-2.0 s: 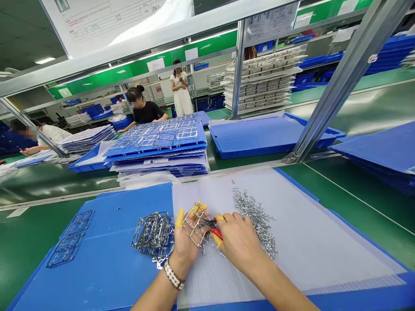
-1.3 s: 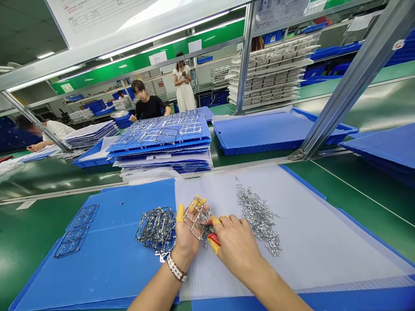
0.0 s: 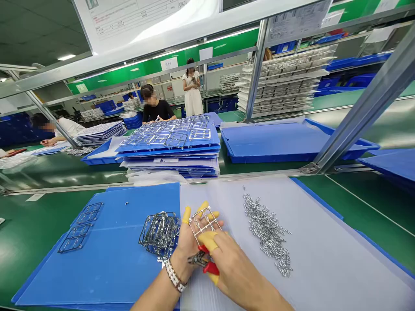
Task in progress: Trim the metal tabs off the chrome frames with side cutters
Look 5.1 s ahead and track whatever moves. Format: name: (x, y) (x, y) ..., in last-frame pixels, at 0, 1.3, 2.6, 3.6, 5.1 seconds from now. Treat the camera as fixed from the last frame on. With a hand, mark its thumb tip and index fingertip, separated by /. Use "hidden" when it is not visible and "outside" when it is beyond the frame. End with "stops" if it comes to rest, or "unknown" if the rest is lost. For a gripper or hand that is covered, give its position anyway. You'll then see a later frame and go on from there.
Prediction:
red-handled side cutters: (204, 261) (223, 227) (220, 234) (216, 243) hidden
left hand: (190, 205)/(208, 201) (195, 210)/(212, 207) (192, 212)/(207, 207) (186, 210)/(201, 204) (85, 244)/(75, 223)
right hand: (209, 253)/(200, 240) (222, 227)/(227, 224) (225, 233)/(226, 230) (222, 241)/(220, 238) unknown

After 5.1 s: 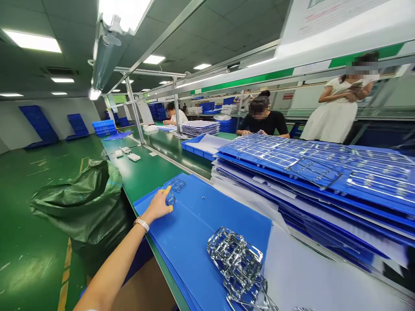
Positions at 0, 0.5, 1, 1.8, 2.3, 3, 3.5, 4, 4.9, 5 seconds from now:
chrome grid frame: (168, 200) outside outside outside outside outside outside outside outside outside
left hand: (173, 206)/(172, 186) (278, 242)/(310, 243) (323, 304)/outside outside outside (327, 308)/outside (318, 299)/outside (321, 302)/outside (325, 307)/outside (325, 307)/outside

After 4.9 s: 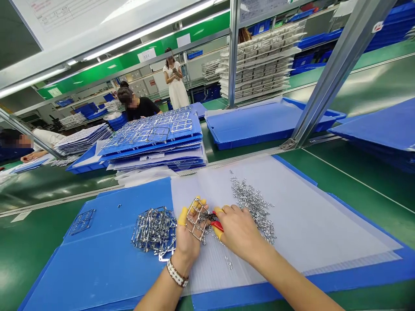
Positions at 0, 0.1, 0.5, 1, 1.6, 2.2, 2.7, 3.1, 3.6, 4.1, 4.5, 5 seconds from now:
red-handled side cutters: (215, 221) (214, 221) (213, 221) (209, 232) (209, 232) (218, 212) (206, 222) (205, 222) (213, 216) (210, 214) (213, 215) (215, 216)
chrome grid frame: (198, 219) (197, 219) (197, 219) (195, 217) (194, 218) (204, 197) (192, 218) (194, 219) (197, 220) (198, 218) (199, 219) (196, 219)
left hand: (187, 206)/(197, 200) (187, 206)/(197, 200) (186, 206)/(197, 199) (181, 204)/(192, 196) (180, 204)/(191, 197) (189, 213)/(185, 192) (182, 202)/(193, 193) (183, 203)/(195, 194) (186, 204)/(200, 198) (187, 205)/(199, 198) (189, 206)/(201, 200) (183, 203)/(198, 198)
right hand: (218, 222)/(218, 216) (219, 223)/(218, 216) (219, 221)/(219, 217) (211, 232)/(209, 221) (215, 230)/(211, 223) (207, 214)/(203, 206) (205, 225)/(202, 215) (203, 224)/(204, 215) (212, 217)/(214, 211) (209, 215)/(212, 209) (212, 216)/(215, 210) (215, 217)/(217, 210)

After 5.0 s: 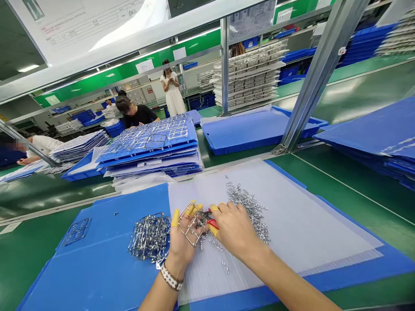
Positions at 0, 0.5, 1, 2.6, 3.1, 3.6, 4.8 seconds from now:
red-handled side cutters: (211, 220) (211, 227) (210, 234) hidden hidden (234, 234) (205, 230)
chrome grid frame: (77, 231) (77, 231) (77, 231) (67, 233) (47, 229) (164, 221) (195, 223)
left hand: (180, 208)/(195, 202) (179, 208)/(194, 204) (176, 208)/(191, 203) (83, 221)/(80, 216) (24, 228)/(46, 216) (148, 211)/(164, 191) (192, 213)/(195, 201)
right hand: (212, 221)/(214, 214) (213, 227)/(215, 221) (211, 233)/(211, 226) unknown

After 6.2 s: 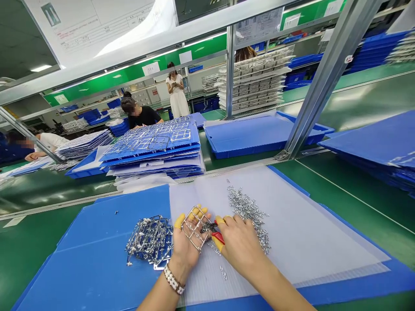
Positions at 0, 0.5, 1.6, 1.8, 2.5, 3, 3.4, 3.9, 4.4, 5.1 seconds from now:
red-handled side cutters: (217, 232) (216, 233) (216, 216) (209, 225) (204, 230) (204, 230) (205, 229) (210, 225) (210, 224) (215, 233)
chrome grid frame: (196, 228) (196, 228) (199, 209) (200, 205) (194, 228) stops
left hand: (186, 212)/(199, 206) (185, 212)/(197, 207) (212, 239)/(204, 211) (183, 214)/(181, 199) (181, 208)/(197, 202) (181, 208)/(196, 203) (182, 210)/(197, 204) (186, 212)/(196, 205) (186, 212)/(198, 207) (177, 210)/(195, 206)
right hand: (217, 232)/(220, 227) (220, 233)/(219, 227) (206, 213)/(207, 213) (205, 223)/(199, 219) (202, 232)/(205, 224) (201, 233)/(204, 225) (201, 233)/(203, 223) (209, 225)/(213, 221) (210, 223)/(214, 221) (215, 233)/(218, 229)

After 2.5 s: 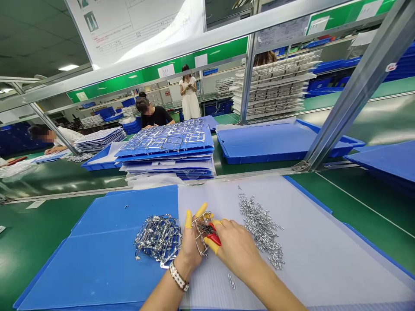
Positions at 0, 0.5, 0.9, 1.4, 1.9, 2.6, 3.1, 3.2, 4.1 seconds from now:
red-handled side cutters: (213, 234) (213, 235) (214, 234) (220, 230) (220, 229) (225, 240) (220, 238) (220, 239) (214, 246)
left hand: (191, 210)/(207, 206) (191, 210)/(206, 206) (192, 211)/(207, 207) (196, 214)/(206, 208) (196, 214)/(208, 210) (187, 211)/(205, 209) (189, 213)/(205, 210) (187, 212)/(204, 209) (183, 212)/(200, 207)
right hand: (211, 236)/(214, 229) (210, 237)/(213, 230) (211, 237)/(213, 228) (219, 231)/(223, 226) (219, 228)/(224, 226) (224, 239)/(227, 235) (224, 239)/(225, 237) (225, 240)/(225, 237) (215, 246)/(217, 242)

